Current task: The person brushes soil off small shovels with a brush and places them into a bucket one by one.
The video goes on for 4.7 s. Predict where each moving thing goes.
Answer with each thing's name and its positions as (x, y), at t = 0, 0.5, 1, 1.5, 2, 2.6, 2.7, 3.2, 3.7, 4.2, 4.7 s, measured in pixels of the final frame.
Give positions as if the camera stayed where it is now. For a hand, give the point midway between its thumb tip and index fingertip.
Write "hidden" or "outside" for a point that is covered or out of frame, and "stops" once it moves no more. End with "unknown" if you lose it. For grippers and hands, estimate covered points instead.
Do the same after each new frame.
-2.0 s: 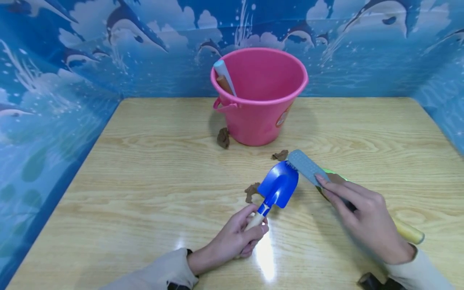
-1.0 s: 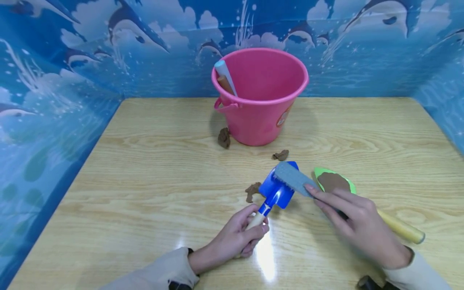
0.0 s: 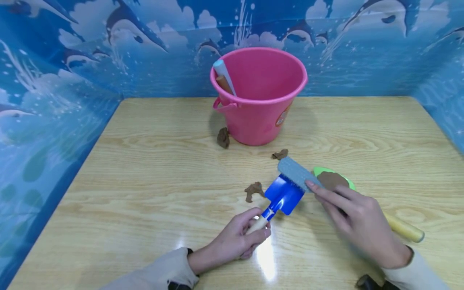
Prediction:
blue shovel with pale wooden handle: (273, 207) (272, 207) (273, 207) (270, 206) (269, 205) (267, 203) (266, 202) (266, 202) (259, 198) (265, 199) (266, 202)
gray-blue scrub brush: (311, 184) (298, 202) (324, 173) (309, 185) (306, 192) (316, 178) (305, 192) (327, 175) (326, 173) (306, 192) (318, 177)
left hand: (270, 232) (270, 232) (270, 232) (270, 230) (265, 221) (262, 219) (261, 218) (261, 220) stops
right hand: (314, 195) (304, 210) (326, 183) (315, 195) (313, 200) (318, 191) (312, 200) (326, 182) (330, 183) (313, 202) (322, 187)

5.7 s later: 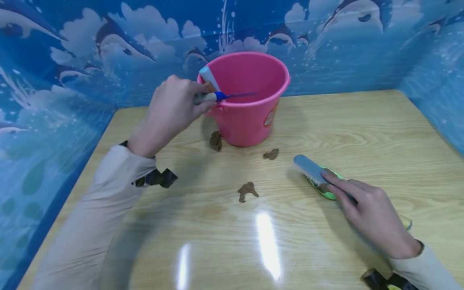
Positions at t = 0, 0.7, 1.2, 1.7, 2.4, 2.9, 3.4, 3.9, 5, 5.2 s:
blue shovel with pale wooden handle: (223, 97) (215, 91) (210, 87) stops
green shovel with yellow handle: (330, 193) (330, 193) (330, 193) (339, 199) (269, 212) (259, 197) (251, 196) (254, 202) stops
gray-blue scrub brush: (324, 177) (337, 170) (378, 166) (388, 174) (328, 168) (308, 176) (288, 197) (299, 184) (303, 182) (307, 180)
left hand: (214, 99) (230, 90) (293, 189) (361, 221) (268, 234) (270, 216) (269, 218) (268, 225) stops
right hand: (328, 182) (341, 178) (383, 172) (394, 178) (332, 173) (313, 185) (293, 209) (303, 195) (308, 194) (311, 190)

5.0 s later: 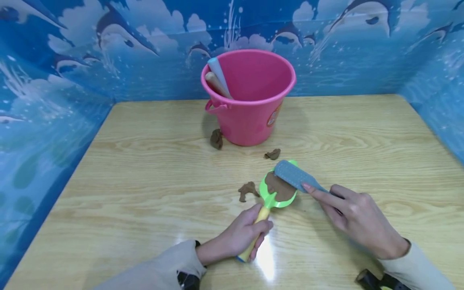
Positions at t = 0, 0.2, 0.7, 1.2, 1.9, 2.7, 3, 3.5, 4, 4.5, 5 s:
gray-blue scrub brush: (308, 184) (312, 182) (318, 178) (315, 179) (302, 191) (296, 198) (302, 189) (295, 201) (304, 184) (296, 190) (305, 188)
right hand: (313, 196) (315, 192) (321, 191) (318, 188) (306, 201) (303, 206) (306, 199) (299, 210) (307, 198) (299, 201) (308, 201)

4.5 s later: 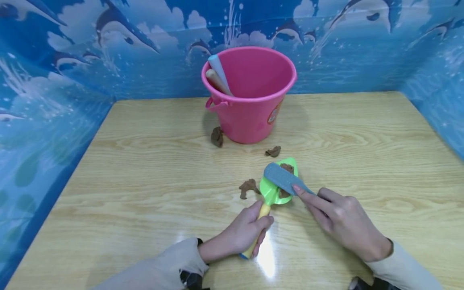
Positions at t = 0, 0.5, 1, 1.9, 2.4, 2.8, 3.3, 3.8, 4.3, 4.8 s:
green shovel with yellow handle: (268, 204) (265, 203) (263, 200) (266, 204) (264, 201) (266, 201) (276, 186) (275, 193) stops
gray-blue scrub brush: (297, 187) (306, 185) (301, 197) (319, 174) (298, 199) (314, 178) (311, 182) (328, 165) (295, 195) (331, 161)
left hand: (273, 221) (273, 219) (271, 214) (270, 223) (272, 216) (276, 215) (283, 204) (278, 214) stops
right hand: (300, 198) (309, 198) (304, 206) (322, 183) (304, 208) (316, 190) (316, 196) (329, 177) (299, 206) (329, 175)

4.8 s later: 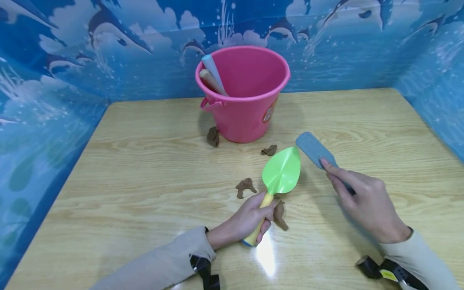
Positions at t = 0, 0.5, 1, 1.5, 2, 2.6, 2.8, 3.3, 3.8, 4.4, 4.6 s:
gray-blue scrub brush: (325, 160) (301, 181) (305, 180) (302, 181) (296, 188) (316, 166) (311, 174) (316, 168) (298, 186) (302, 183) (299, 186)
right hand: (323, 173) (305, 192) (310, 191) (304, 191) (300, 199) (318, 179) (312, 186) (314, 182) (302, 196) (308, 195) (303, 194)

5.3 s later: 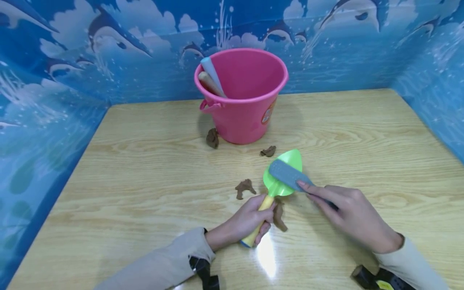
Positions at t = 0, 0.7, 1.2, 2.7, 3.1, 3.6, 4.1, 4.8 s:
green shovel with yellow handle: (271, 196) (271, 195) (271, 192) (274, 202) (274, 199) (274, 201) (272, 197) (222, 86)
gray-blue scrub brush: (302, 183) (302, 184) (332, 159) (292, 197) (298, 191) (324, 169) (332, 161) (350, 165)
left hand: (275, 217) (274, 216) (276, 202) (279, 219) (279, 215) (278, 218) (278, 214) (220, 92)
right hand: (306, 192) (305, 192) (334, 172) (300, 205) (304, 201) (324, 182) (332, 172) (352, 169)

